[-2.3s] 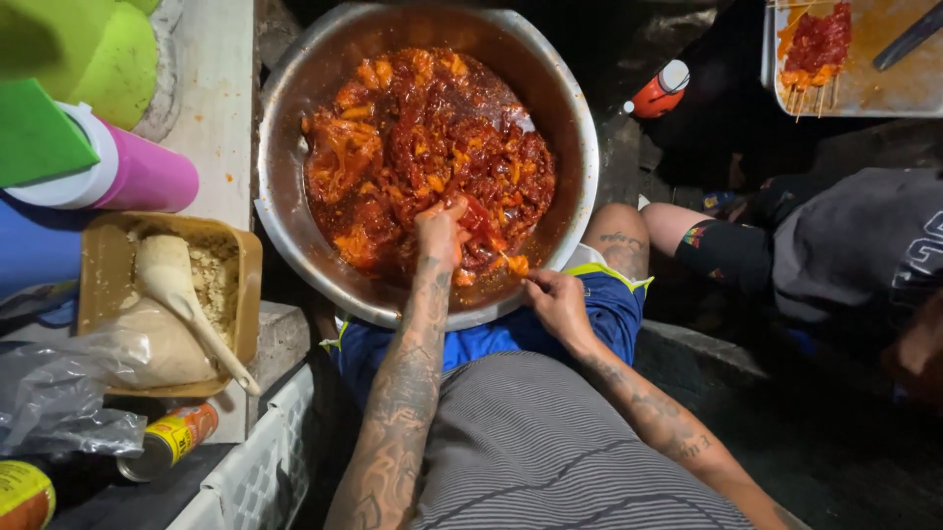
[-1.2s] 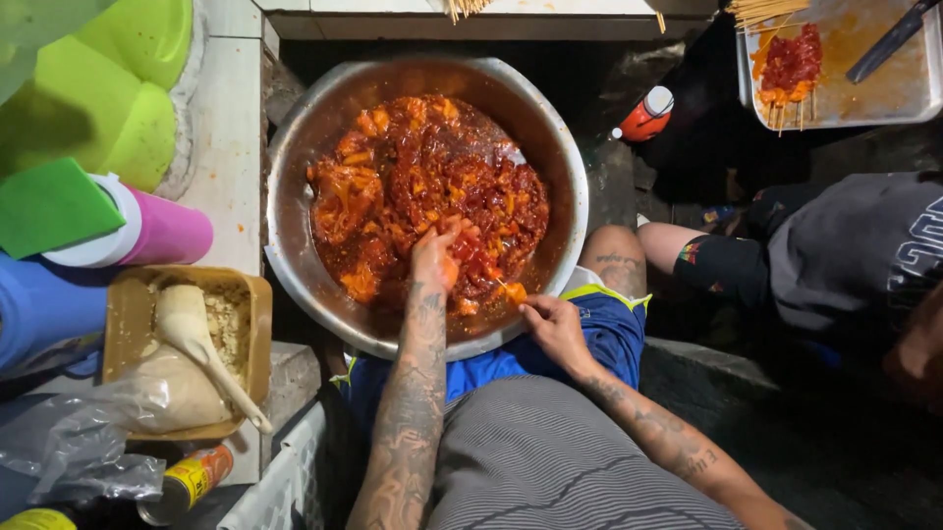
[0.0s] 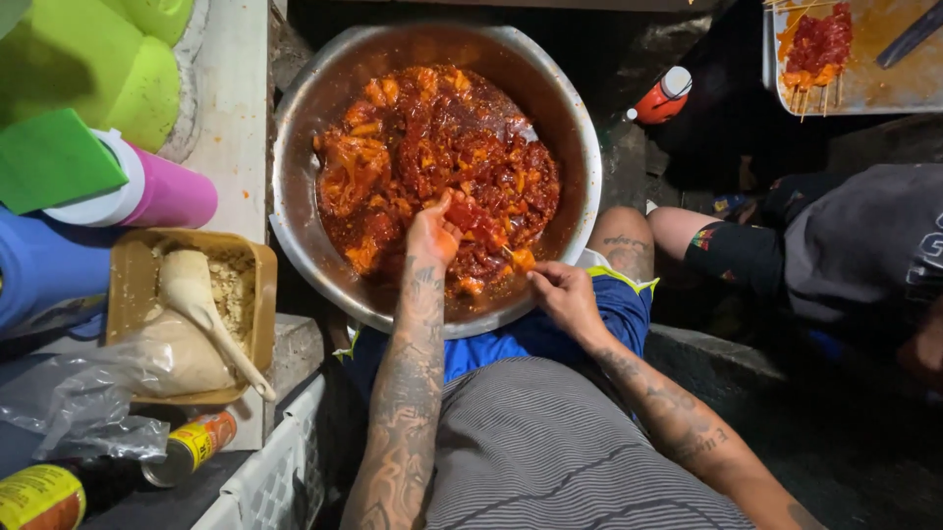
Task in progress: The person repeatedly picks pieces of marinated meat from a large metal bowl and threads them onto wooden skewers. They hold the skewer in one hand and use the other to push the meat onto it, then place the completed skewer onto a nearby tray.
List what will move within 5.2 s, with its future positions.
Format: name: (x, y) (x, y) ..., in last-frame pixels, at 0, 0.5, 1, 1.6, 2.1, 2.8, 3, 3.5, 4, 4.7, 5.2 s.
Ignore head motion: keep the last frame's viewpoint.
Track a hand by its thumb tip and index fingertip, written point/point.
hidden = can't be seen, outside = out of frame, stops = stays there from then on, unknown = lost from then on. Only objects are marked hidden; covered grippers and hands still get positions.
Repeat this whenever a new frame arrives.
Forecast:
wooden skewer loaded with red meat: (497, 241) (495, 247) (497, 257) (490, 262) (486, 255) (491, 260) (488, 262) (493, 248) (493, 242) (490, 247) (503, 249)
left hand: (447, 197)/(445, 197) (448, 197)/(449, 207) (464, 207)/(461, 209) (455, 219)/(460, 215) (448, 206)/(456, 202) (460, 211)/(453, 210) (467, 211)/(459, 211) (491, 230)/(490, 228) (517, 240)/(504, 231) (506, 234)/(498, 228) (452, 193)/(463, 189)
right hand: (528, 274)/(525, 271) (525, 279)/(523, 276) (532, 286)/(526, 283) (521, 289)/(516, 285) (515, 282)/(511, 278) (518, 289)/(515, 284) (510, 291)/(506, 290) (512, 272)/(513, 271) (512, 275)/(512, 275) (509, 278)/(514, 281) (539, 285)/(540, 287)

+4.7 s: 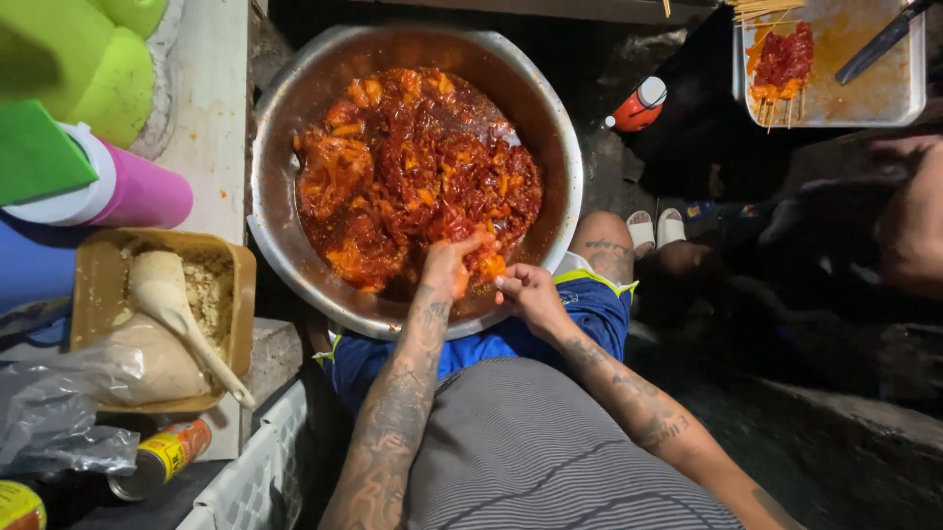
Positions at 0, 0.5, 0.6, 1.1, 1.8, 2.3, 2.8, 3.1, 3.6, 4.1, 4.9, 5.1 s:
wooden skewer loaded with red meat: (473, 247) (485, 250) (489, 249) (500, 250) (497, 249) (496, 255) (488, 261) (490, 253) (499, 259) (496, 258) (486, 265) (483, 267)
left hand: (489, 234)/(480, 229) (435, 193)/(446, 189) (437, 192)/(444, 185) (459, 208)/(453, 202) (463, 199)/(451, 200) (467, 209)/(459, 210) (470, 205)/(462, 210) (466, 205)/(458, 216) (454, 208)/(442, 208) (462, 214)/(448, 215) (457, 218)/(455, 223) (467, 221)/(465, 222)
right hand: (491, 278)/(496, 281) (521, 285)/(522, 287) (524, 286)/(523, 288) (530, 289)/(530, 291) (530, 289)/(525, 290) (526, 292)/(521, 294) (511, 293)/(507, 294) (515, 286)/(512, 287) (530, 292)/(527, 294) (526, 291)/(521, 291) (510, 303)/(507, 301) (506, 306)/(503, 306)

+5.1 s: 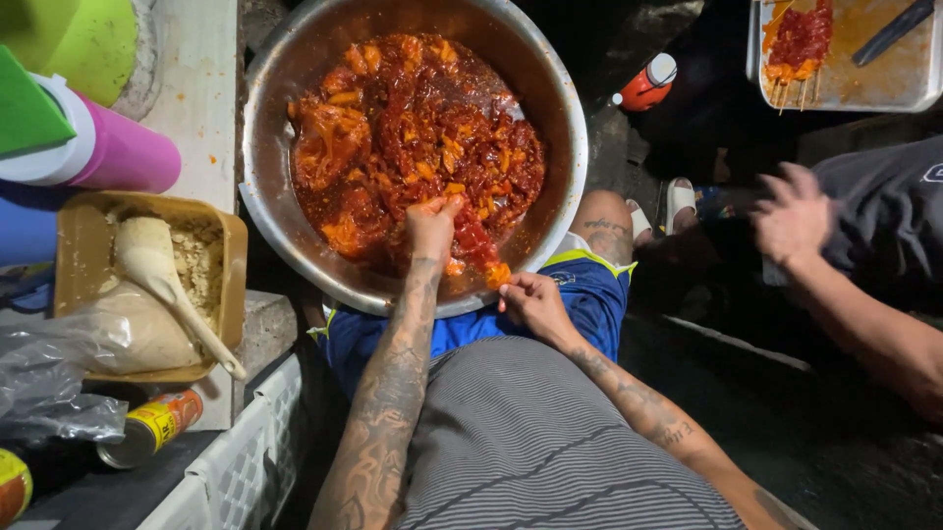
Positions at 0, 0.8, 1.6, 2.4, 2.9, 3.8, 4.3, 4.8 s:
wooden skewer loaded with red meat: (479, 247) (479, 248) (481, 243) (480, 244) (484, 249) (481, 232) (479, 228) (472, 223)
left hand: (464, 200)/(461, 201) (486, 214)/(468, 200) (454, 197)/(431, 204) (466, 200)/(458, 204) (480, 211)/(468, 208) (491, 221)/(475, 207) (494, 227)/(482, 216) (495, 239)/(483, 229)
right hand: (501, 287)/(499, 287) (507, 280)/(503, 280) (512, 283)/(508, 283) (505, 284)/(501, 282) (506, 282)/(502, 281) (502, 269)/(497, 266) (497, 265)/(495, 259) (493, 271)/(488, 264)

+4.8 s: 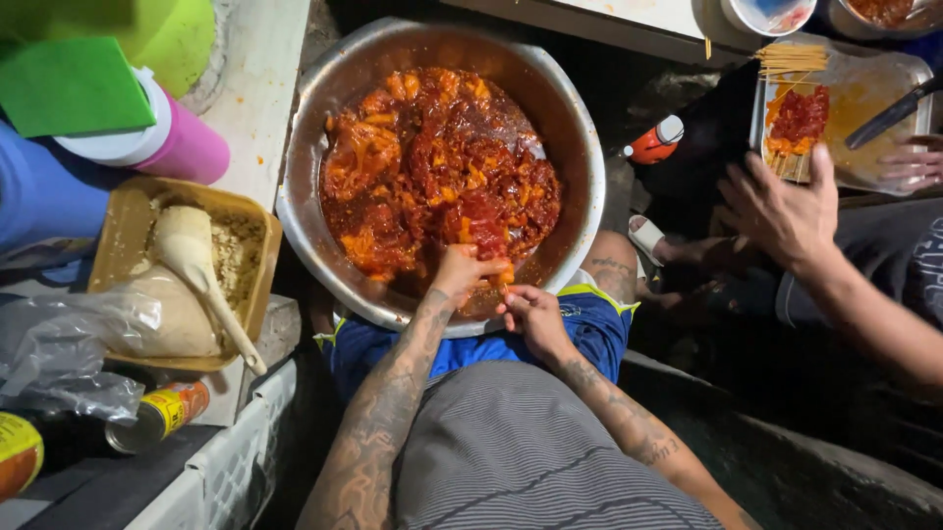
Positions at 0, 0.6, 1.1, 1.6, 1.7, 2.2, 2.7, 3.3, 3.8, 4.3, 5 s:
wooden skewer loaded with red meat: (491, 247) (485, 247) (448, 278) (436, 304) (435, 300) (426, 255) (412, 243) (391, 248) (380, 241) (404, 273) (456, 246)
blue-handled scissors: hidden hidden hidden outside outside (546, 97) (497, 239) (490, 268) (547, 193) outside hidden
left hand: (512, 265)/(500, 254) (497, 239)/(478, 233) (448, 218)/(436, 214) (429, 268)/(423, 265) (427, 262)/(420, 264) (441, 208)/(437, 213) (450, 191)/(439, 191) (443, 234)/(433, 232) (399, 187)/(393, 181) (373, 241)/(361, 230) (420, 194)/(409, 186)
right hand: (505, 295)/(501, 289) (500, 297)/(497, 294) (544, 156)/(555, 166) outside outside (541, 124)/(529, 144) (533, 273)/(466, 279) (518, 315)/(505, 295) (538, 220)/(547, 226) outside (499, 294)/(493, 288)

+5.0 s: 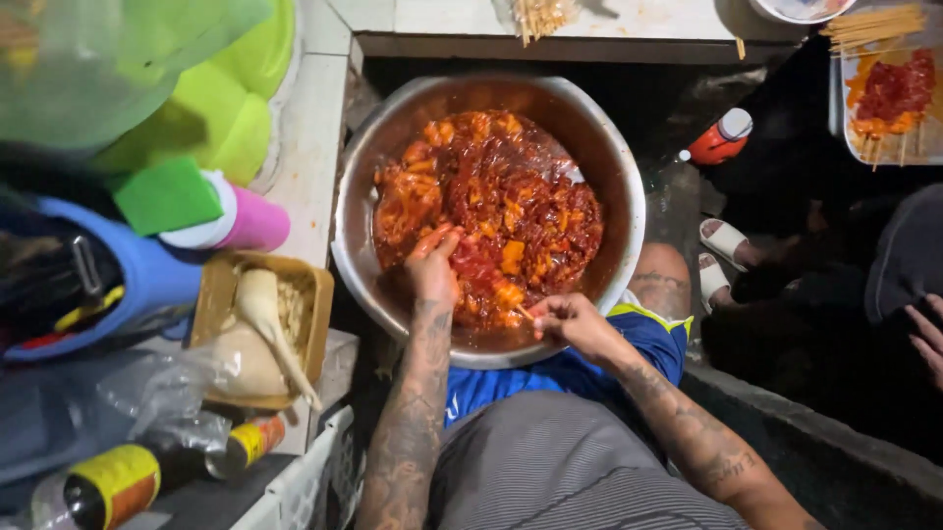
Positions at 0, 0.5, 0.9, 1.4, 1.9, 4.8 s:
wooden skewer loaded with red meat: (488, 278) (494, 290) (501, 281) (499, 270) (504, 265) hidden
left hand: (450, 232)/(441, 225) (479, 256)/(478, 241) (501, 268)/(497, 249) (515, 275)/(507, 258) (527, 284)/(516, 265) (502, 248)/(508, 243)

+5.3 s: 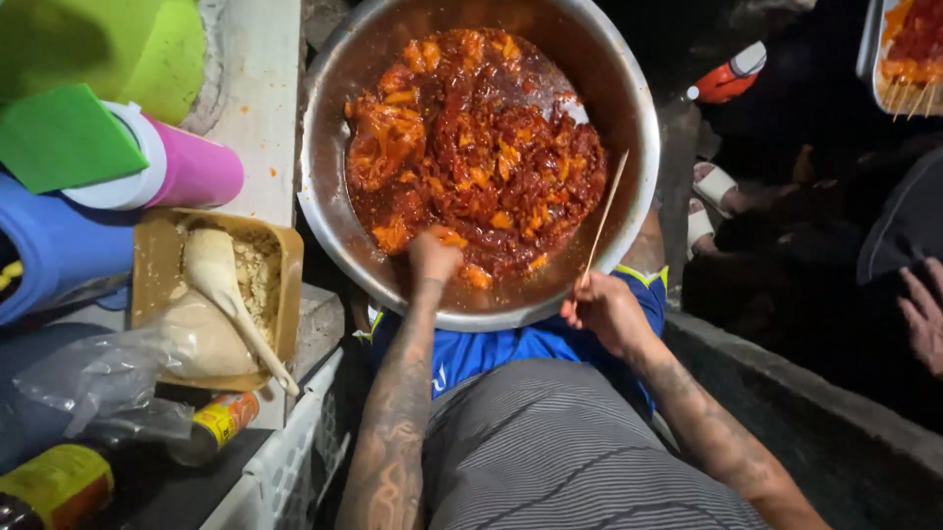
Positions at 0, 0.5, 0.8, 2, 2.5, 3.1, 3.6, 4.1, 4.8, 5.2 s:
thin wooden skewer: (604, 218) (526, 258) (520, 269) (507, 283) (507, 281) (499, 283) (491, 279) (498, 277) (497, 256) (483, 230)
orange marinated meat piece: (446, 237) (452, 225) (461, 228) (472, 238) (471, 243) (470, 246) (456, 247) (467, 244) (460, 232) (498, 244)
left hand: (460, 253)/(458, 243) (461, 234)/(448, 217) (460, 223)/(451, 215) (469, 226)/(465, 227) (467, 231)/(458, 234) (461, 239)/(451, 249) (438, 231)/(442, 234) (452, 232)/(462, 234) (440, 218)/(458, 219) (484, 224)/(497, 227)
right hand: (575, 294)/(572, 296) (574, 333)/(551, 286) (560, 321)/(544, 296) (543, 324)/(530, 310) (540, 316)/(531, 303) (528, 312)/(518, 300) (519, 305)/(512, 299) (525, 302)/(518, 295) (531, 299)/(524, 282) (506, 264)/(501, 263)

